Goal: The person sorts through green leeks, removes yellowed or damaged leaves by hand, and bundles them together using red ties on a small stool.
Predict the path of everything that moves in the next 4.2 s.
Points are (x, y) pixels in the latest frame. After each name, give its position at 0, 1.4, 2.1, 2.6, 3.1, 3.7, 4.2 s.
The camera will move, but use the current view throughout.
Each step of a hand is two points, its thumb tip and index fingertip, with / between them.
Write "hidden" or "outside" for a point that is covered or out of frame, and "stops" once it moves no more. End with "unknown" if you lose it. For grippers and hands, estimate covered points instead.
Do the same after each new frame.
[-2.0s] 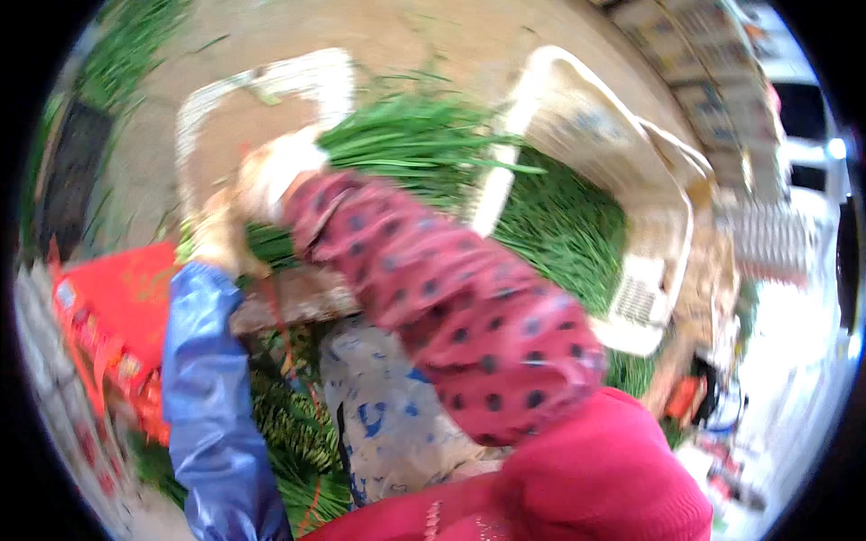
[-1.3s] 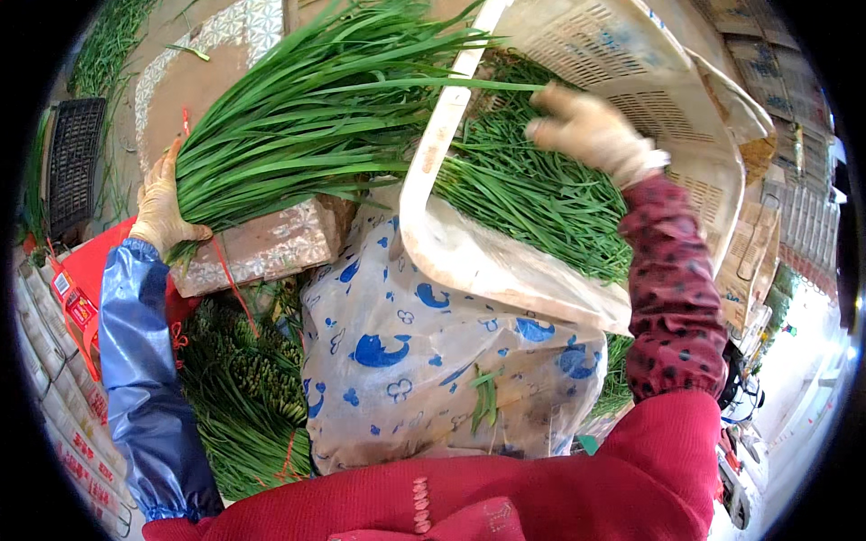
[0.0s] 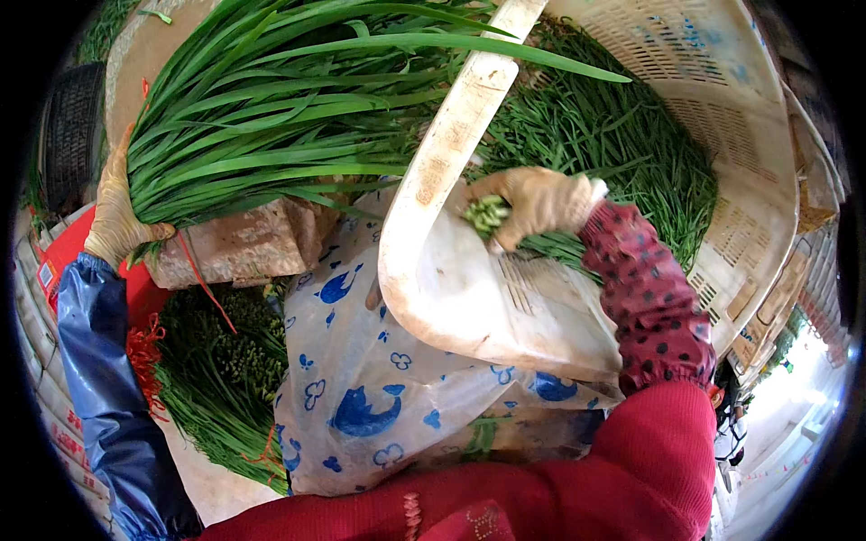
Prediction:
large bunch of green leeks: (264, 115) (267, 80) (274, 59) (253, 53) (201, 126) stops
handful of green leeks: (521, 227) (681, 252) (700, 329) (679, 357) (663, 336) (665, 401) (649, 356)
left hand: (158, 197)/(138, 129) (143, 137)/(156, 125) (180, 192)/(142, 89) (167, 186)/(104, 93) (601, 412)/(583, 377) (604, 387)/(602, 388) (596, 422)/(607, 364)
right hand: (503, 256)/(465, 206) (731, 240)/(728, 204) (728, 306)/(742, 264) (587, 400)/(569, 368) (515, 376)/(498, 371) (539, 506)/(547, 501) (553, 407)/(575, 377)

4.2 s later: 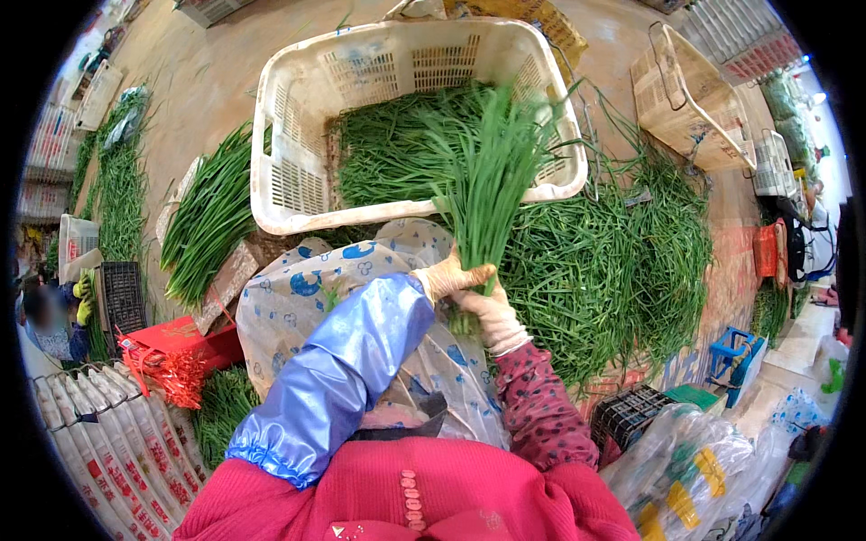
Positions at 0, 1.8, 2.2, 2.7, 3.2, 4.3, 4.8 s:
handful of green leeks: (487, 196) (520, 300) (500, 285) (591, 303) (512, 349) (363, 359) (366, 353)
left hand: (490, 270)/(488, 238) (514, 270)/(527, 270) (518, 312)/(522, 284) (527, 372)/(526, 331) (533, 328)/(552, 351) (324, 421)/(343, 388) (328, 416)/(346, 387)
right hand: (458, 294)/(465, 264) (544, 292)/(539, 273) (529, 284)/(532, 270) (570, 297)/(573, 278) (471, 403)/(468, 385) (599, 281)/(598, 275) (478, 296)/(479, 278)

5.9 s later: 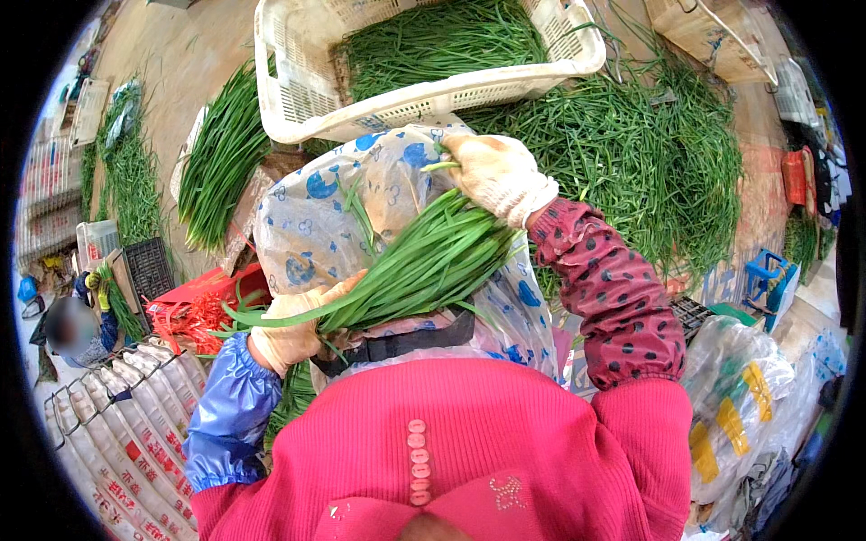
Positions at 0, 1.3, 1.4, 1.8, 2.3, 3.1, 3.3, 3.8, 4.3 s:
handful of green leeks: (413, 264) (409, 296) (401, 276) (393, 250) (384, 246) (390, 247) (392, 250) (393, 250) (399, 254)
left hand: (338, 335)/(362, 275) (390, 331)/(412, 275) (391, 315)/(402, 257) (379, 270)/(381, 229) (361, 246)/(361, 223) (355, 253)/(362, 231) (359, 256)/(363, 234) (367, 263)/(364, 240) (376, 262)/(371, 238)
right hand: (453, 169)/(453, 147) (511, 134)/(483, 137) (577, 90)/(547, 84) (474, 192)/(474, 148) (438, 206)/(451, 139) (464, 202)/(456, 165) (553, 130)/(549, 107) (437, 133)/(437, 125) (410, 197)/(408, 187)

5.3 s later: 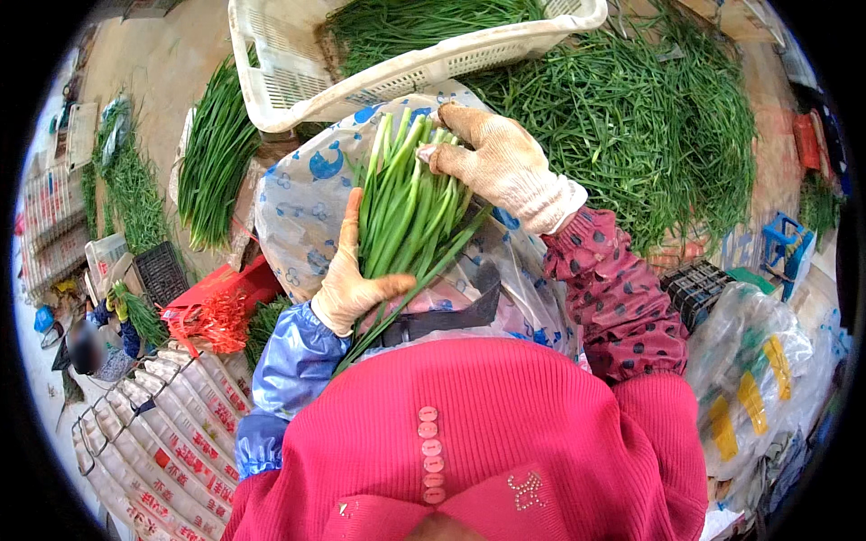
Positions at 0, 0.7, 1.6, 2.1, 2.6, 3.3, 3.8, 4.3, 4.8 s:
handful of green leeks: (406, 216) (406, 210) (439, 212) (457, 189) hidden (465, 243) (228, 34) outside (167, 101)
left hand: (409, 281)/(370, 192) (398, 256)/(378, 201) (413, 283)/(399, 208) (408, 260)/(397, 204) (381, 233)/(377, 132) (335, 200)/(412, 107) unknown
right hand: (440, 160)/(446, 123) (467, 184)/(483, 181) (464, 216)/(473, 118) (494, 99)/(504, 66) unknown

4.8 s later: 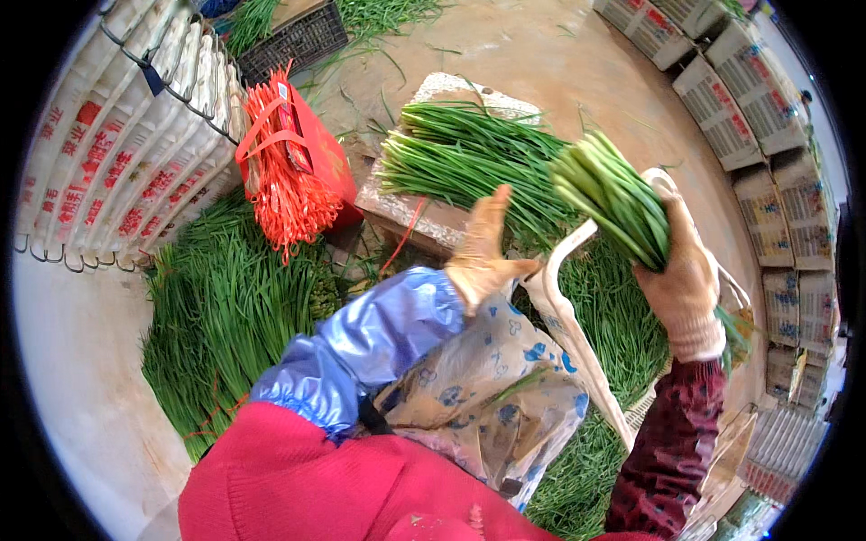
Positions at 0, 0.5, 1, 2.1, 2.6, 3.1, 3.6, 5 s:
large bunch of green leeks: (474, 162) (474, 162) (476, 126) (485, 186) (482, 189) (486, 189) (481, 187) (473, 190)
handful of green leeks: (643, 230) (487, 171) (471, 181) hidden hidden hidden hidden hidden
red plastic tie: (407, 233) (407, 233) (407, 233) (407, 233) (470, 131) (456, 125) (458, 131) (414, 239)
left hand: (540, 277)/(508, 187) (441, 230)/(448, 178) (441, 188)/(458, 140) (448, 173)/(459, 151) (451, 172)/(458, 147) (449, 171)/(456, 145) (444, 213)/(453, 176) (371, 247)/(388, 246)
right hand: (643, 261)/(665, 197) (464, 169)/(454, 134) (479, 135)/(483, 99) (489, 123)/(488, 118) (469, 138)/(479, 139) (454, 129)/(455, 127) (458, 130)/(461, 125) (450, 126)/(455, 122)

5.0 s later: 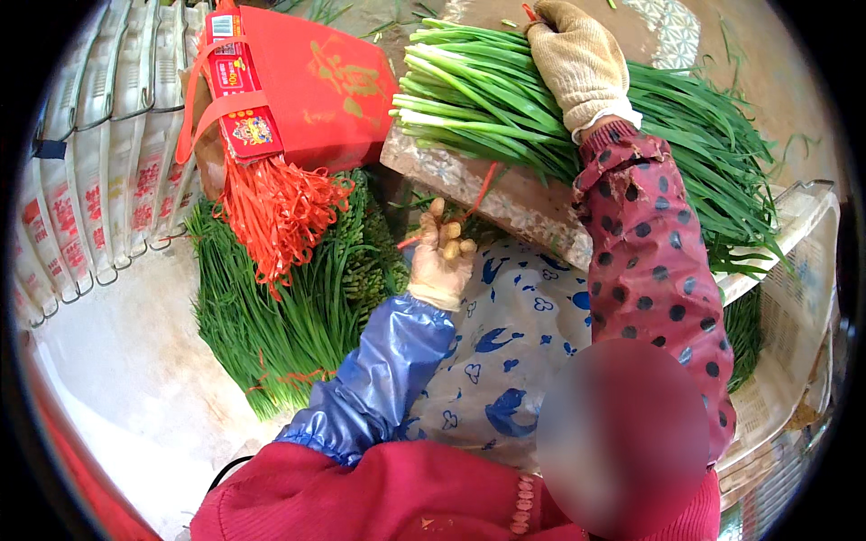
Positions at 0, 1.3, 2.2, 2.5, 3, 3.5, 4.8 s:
large bunch of green leeks: (575, 122) (605, 123) stops
red plastic tie: (483, 189) (525, 27) (517, 56) (516, 57) (512, 53) (506, 54) (502, 54)
left hand: (414, 216)/(441, 209) (516, 168)/(529, 144) (532, 77)/(505, 48) (531, 74)/(508, 47) (526, 69)/(508, 45) (522, 72)/(500, 47) (522, 69)/(499, 48)
right hand: (533, 22)/(541, 13) (539, 32)/(534, 29) (531, 39)/(530, 35) (530, 39)/(529, 33) (530, 36)/(532, 30) (527, 37)/(531, 28) (524, 45)/(522, 33)

